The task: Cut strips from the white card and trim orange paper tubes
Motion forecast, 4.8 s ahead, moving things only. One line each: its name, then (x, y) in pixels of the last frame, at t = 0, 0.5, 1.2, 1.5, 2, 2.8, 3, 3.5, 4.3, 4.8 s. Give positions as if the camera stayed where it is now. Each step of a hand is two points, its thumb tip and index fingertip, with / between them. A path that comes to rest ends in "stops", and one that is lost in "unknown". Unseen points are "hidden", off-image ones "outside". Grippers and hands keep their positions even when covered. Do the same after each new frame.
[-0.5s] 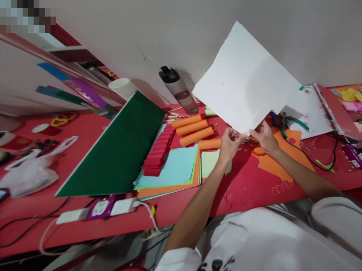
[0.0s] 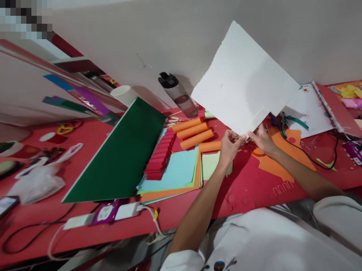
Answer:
large white card: (243, 80) (243, 83) (242, 87) (242, 87) (244, 83) (234, 72) (225, 75) (208, 71) (254, 85) (257, 88)
white card strip: (257, 120) (258, 121) (256, 122) (257, 122) (259, 119) (254, 121) (253, 121) (243, 150) stops
left hand: (247, 135)/(235, 137) (247, 135)/(236, 137) (245, 137)/(235, 138) (245, 138)/(235, 137) (243, 137)/(234, 135) (237, 132)/(235, 140) (234, 130)/(231, 138) (224, 127)/(222, 135) (232, 134)/(226, 132) (233, 134)/(227, 135)
right hand: (247, 132)/(249, 120) (246, 133)/(248, 121) (245, 134)/(249, 124) (246, 133)/(249, 122) (248, 130)/(250, 123) (245, 132)/(247, 128) (244, 134)/(245, 127) (248, 155)/(239, 141) (248, 128)/(248, 129) (246, 129)/(249, 130)

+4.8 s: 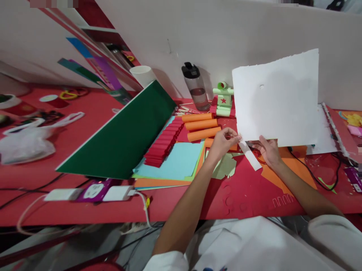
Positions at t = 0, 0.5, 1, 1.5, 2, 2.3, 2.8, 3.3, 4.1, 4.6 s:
large white card: (276, 99) (270, 105) (271, 105) (273, 106) (274, 105) (273, 105) (272, 104) (269, 104) (251, 69) (247, 79)
left hand: (243, 138)/(236, 137) (243, 139)/(238, 138) (242, 138)/(237, 133) (244, 137)/(241, 134) (244, 137)/(239, 134) (244, 138)/(237, 133) (243, 138)/(240, 136) (245, 140)/(242, 140) (230, 127)/(225, 127) (232, 129)/(226, 129)
right hand: (258, 135)/(258, 137) (257, 136)/(255, 136) (258, 136)/(257, 137) (260, 135)/(258, 136) (259, 135)/(259, 136) (260, 135)/(259, 135) (259, 135)/(259, 135) (258, 136)/(258, 134) (267, 135)/(263, 133) unknown

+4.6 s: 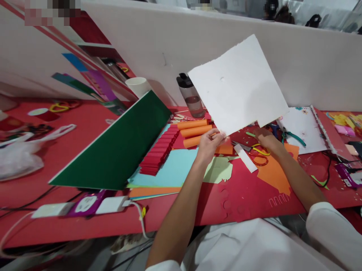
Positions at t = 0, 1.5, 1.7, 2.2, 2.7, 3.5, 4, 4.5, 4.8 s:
large white card: (238, 87) (263, 110) (268, 114) (268, 115) (268, 115) (268, 115) (268, 116) (266, 111) (252, 99)
light green pen: hidden (260, 125) (252, 133) (251, 133) (251, 134) (250, 134) (251, 133) (256, 128) (284, 111)
left hand: (226, 133)/(220, 134) (243, 145)/(238, 145) (246, 148)/(242, 148) (247, 148)/(241, 148) (247, 147)/(242, 148) (247, 148)/(241, 148) (246, 147)/(242, 149) (245, 147)/(240, 147) (239, 140)/(233, 141)

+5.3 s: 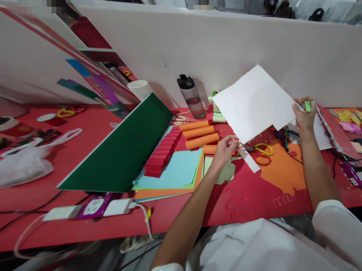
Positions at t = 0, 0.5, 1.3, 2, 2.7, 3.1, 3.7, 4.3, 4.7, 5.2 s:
large white card: (256, 104) (255, 129) (228, 118) (229, 121) (224, 120) stops
light green pen: (307, 106) (304, 108) (287, 111) (256, 140) (262, 151) (258, 152) (258, 151) (258, 149) (258, 149) (259, 146)
left hand: (240, 140)/(237, 139) (224, 134)/(224, 130) (211, 131)/(206, 127) (211, 133)/(207, 130) (207, 133)/(202, 129) stops
right hand: (292, 104)/(303, 100) (289, 106)/(298, 104) (280, 106)/(272, 104) (247, 138)/(249, 139) (253, 152)/(252, 151) (251, 152)/(250, 152) (252, 151)/(251, 151) (252, 150)/(252, 150) (252, 150)/(252, 149) (253, 146)/(253, 145)

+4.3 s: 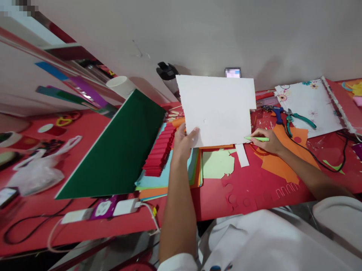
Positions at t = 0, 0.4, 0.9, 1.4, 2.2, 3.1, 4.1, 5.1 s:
light green pen: (257, 139) (257, 138) (259, 135) (257, 136) (258, 133) (257, 135) (257, 129) (257, 128)
right hand: (251, 140)/(251, 140) (251, 139)/(251, 139) (252, 135)/(252, 134) (252, 137)/(253, 137) (253, 133)/(253, 133) (253, 135)/(253, 134) (255, 130)/(254, 129) (254, 127)/(254, 127)

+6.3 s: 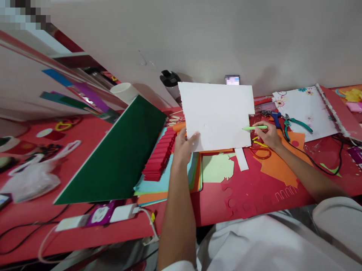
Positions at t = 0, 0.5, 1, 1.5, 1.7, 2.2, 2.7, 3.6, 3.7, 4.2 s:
light green pen: (255, 128) (256, 124) (255, 126) (256, 123) (255, 120) (255, 122) (255, 120) (255, 118) stops
right hand: (254, 128)/(253, 127) (254, 125)/(254, 123) (254, 126)/(253, 125) (255, 123)/(255, 122) (255, 121)/(255, 119) (253, 120)/(254, 120) (254, 120)/(255, 120) (253, 117)/(254, 117) stops

